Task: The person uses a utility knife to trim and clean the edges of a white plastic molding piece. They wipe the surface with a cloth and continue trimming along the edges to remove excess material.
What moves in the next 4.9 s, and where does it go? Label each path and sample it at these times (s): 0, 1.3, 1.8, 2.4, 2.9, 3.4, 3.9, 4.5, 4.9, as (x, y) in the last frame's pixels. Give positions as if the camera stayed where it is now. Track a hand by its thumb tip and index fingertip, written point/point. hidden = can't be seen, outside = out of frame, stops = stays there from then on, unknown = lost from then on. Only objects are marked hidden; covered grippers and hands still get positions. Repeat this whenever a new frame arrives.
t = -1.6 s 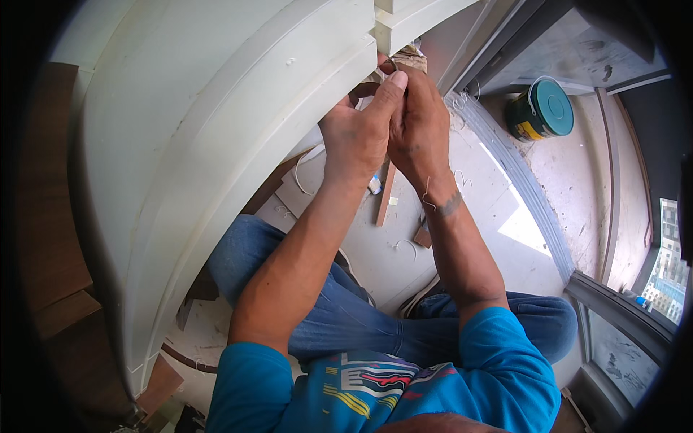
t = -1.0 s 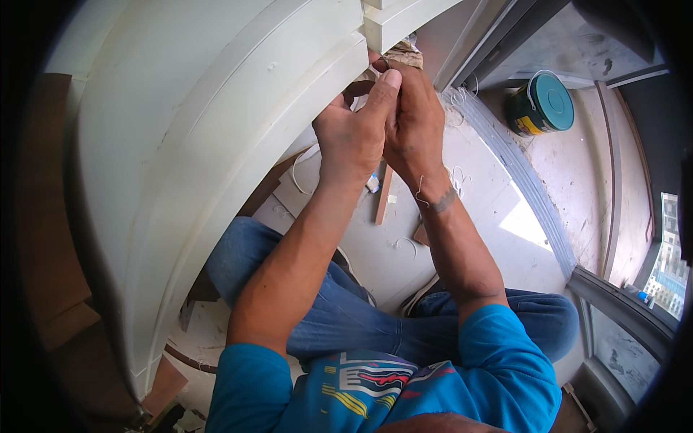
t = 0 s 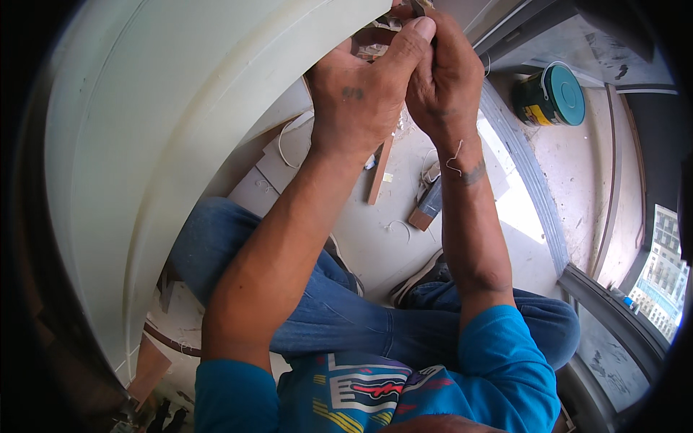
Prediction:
black and gray utility knife: (419, 11) (400, 2) (420, 14) (407, 11) (409, 12) (404, 8) (405, 10) (406, 27) (406, 36)
left hand: (420, 27)/outside (402, 16)/outside (426, 33)/outside (402, 31)/outside (408, 28)/outside (404, 27)/outside (414, 33)/outside (398, 29)/outside (394, 19)/outside
right hand: (409, 33)/(410, 12) (385, 21)/(388, 7) (404, 25)/(408, 8) (392, 24)/(398, 7) (387, 21)/(390, 5) (392, 22)/(393, 9) (392, 23)/(395, 7) (385, 21)/(388, 6) (379, 15)/(379, 1)

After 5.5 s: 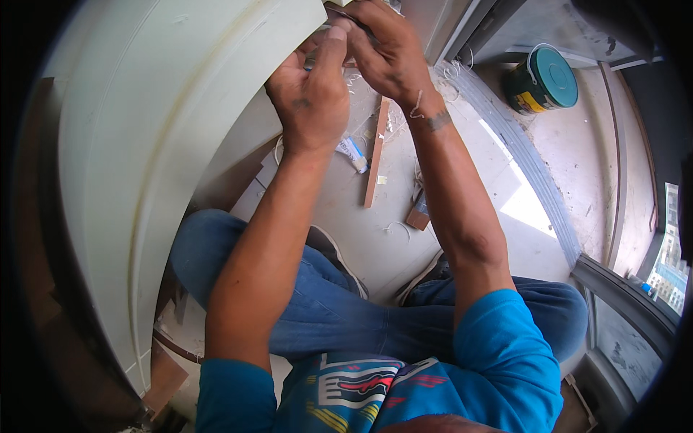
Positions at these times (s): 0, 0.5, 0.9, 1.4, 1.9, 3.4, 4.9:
black and gray utility knife: (357, 24) (437, 81) (435, 81) (426, 93) (422, 93) (449, 104) outside
left hand: (337, 31)/(326, 8) (332, 5)/(329, 5) (353, 26)/(338, 14) (327, 10)/(340, 8) (349, 13)/(346, 3) (410, 23)/outside outside/(364, 4)
right hand: (340, 26)/(336, 16) (451, 37)/(435, 39) (453, 39)/(447, 41) (438, 50)/(438, 54) (438, 55)/(436, 58) (477, 69)/(477, 70) (379, 7)/outside

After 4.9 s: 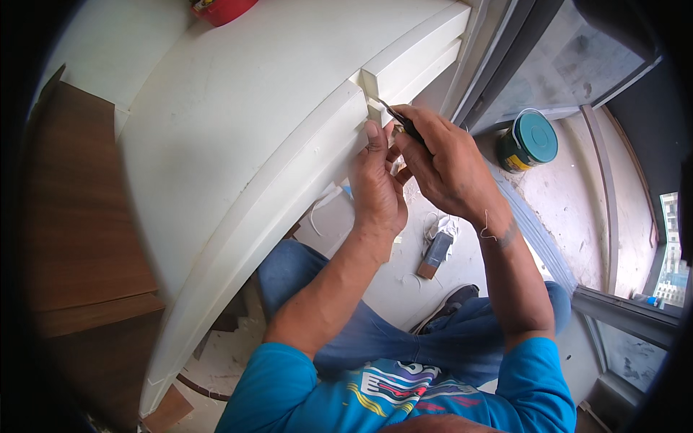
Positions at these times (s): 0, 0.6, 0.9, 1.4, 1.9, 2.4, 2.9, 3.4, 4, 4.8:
black and gray utility knife: (409, 127) (409, 131) (409, 133) (408, 130) (460, 144) (366, 183) (357, 179) (357, 183) (358, 181) (342, 191)
left hand: (368, 123)/(393, 121) (377, 125)/(397, 122) (375, 125)/(397, 119) (371, 126)/(395, 123) (402, 150)/(401, 155) (313, 168)/(285, 136) (402, 93)/(400, 55) (384, 100)/(377, 61) (368, 105)/(366, 68) (354, 105)/(356, 66)
right hand: (406, 141)/(400, 117) (404, 140)/(398, 115) (401, 143)/(396, 117) (395, 137)/(395, 124) (474, 117)/(445, 110) (376, 149)/(360, 157) (375, 136)/(358, 132) (375, 129)/(360, 133) (378, 128)/(359, 125) (370, 143)/(354, 140)

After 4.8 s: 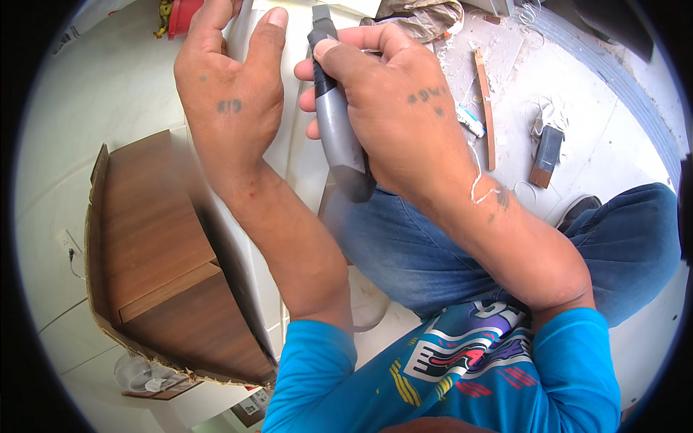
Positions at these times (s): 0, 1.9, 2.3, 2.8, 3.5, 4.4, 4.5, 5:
black and gray utility knife: (336, 113) (339, 105) (321, 103) (339, 105) (400, 52) outside outside outside
left hand: (283, 22)/outside (281, 30)/outside (280, 27)/outside (270, 21)/outside outside (382, 35)/(354, 5) (379, 34)/(358, 2) (360, 37)/(353, 3)
right hand: (325, 46)/(332, 48) (313, 49)/(316, 43) (321, 26)/(319, 27) (338, 30)/(340, 32) outside outside outside outside

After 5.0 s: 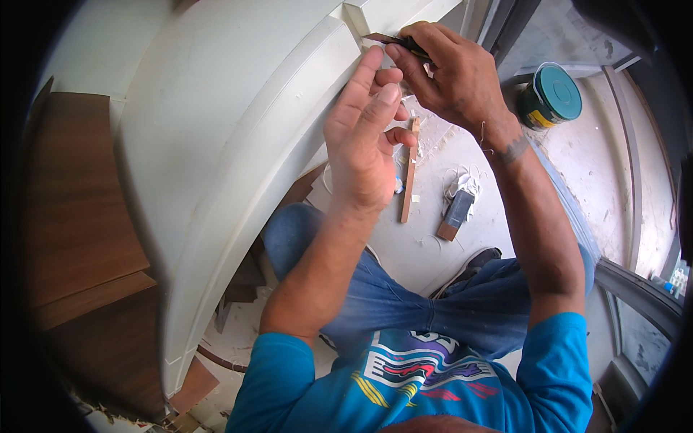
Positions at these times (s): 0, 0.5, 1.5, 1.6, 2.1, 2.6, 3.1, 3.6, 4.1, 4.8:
black and gray utility knife: (414, 49) (411, 52) (471, 45) (462, 40) (468, 41) (452, 59) (411, 74) (407, 65) (415, 74) (409, 74)
left hand: (391, 91)/(376, 55) (385, 99)/(380, 67) (472, 135)/(422, 55) (455, 114)/(365, 52) (450, 108)/(399, 56) (429, 103)/(368, 44) (410, 108)/(382, 74) (418, 119)/(388, 87) (417, 120)/(388, 86) (405, 116)/(389, 91)
right hand: (395, 57)/(413, 53) (390, 58)/(401, 49) (462, 41)/(453, 31) (454, 40)/(450, 28) (464, 44)/(455, 37) (448, 63)/(441, 52) (410, 86)/(407, 73) (402, 73)/(405, 70) (403, 83)/(403, 62) (391, 78)/(398, 68)

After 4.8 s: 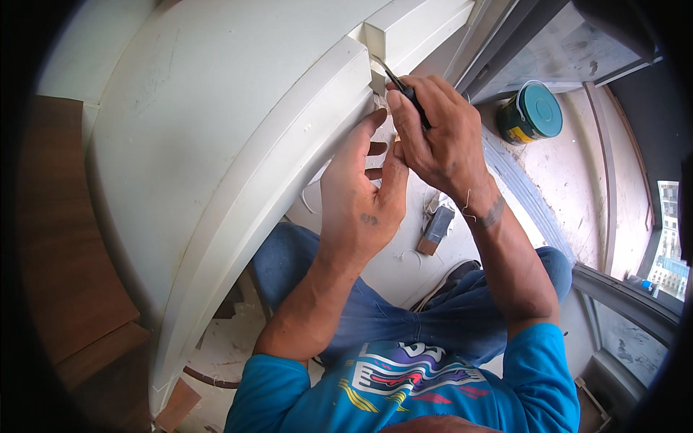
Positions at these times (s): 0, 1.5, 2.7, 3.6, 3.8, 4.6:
black and gray utility knife: (413, 101) (404, 101) (369, 99) (361, 154) (360, 188) (363, 173)
left hand: (407, 146)/(387, 116) (396, 159)/(379, 114) (363, 55)/outside (381, 46)/outside (388, 49)/outside (416, 46)/(381, 13)
right hand: (394, 104)/(401, 93) (385, 104)/(402, 111) (378, 114)/(345, 112) (407, 118)/(340, 112) (413, 126)/(359, 127) (382, 120)/(361, 111)

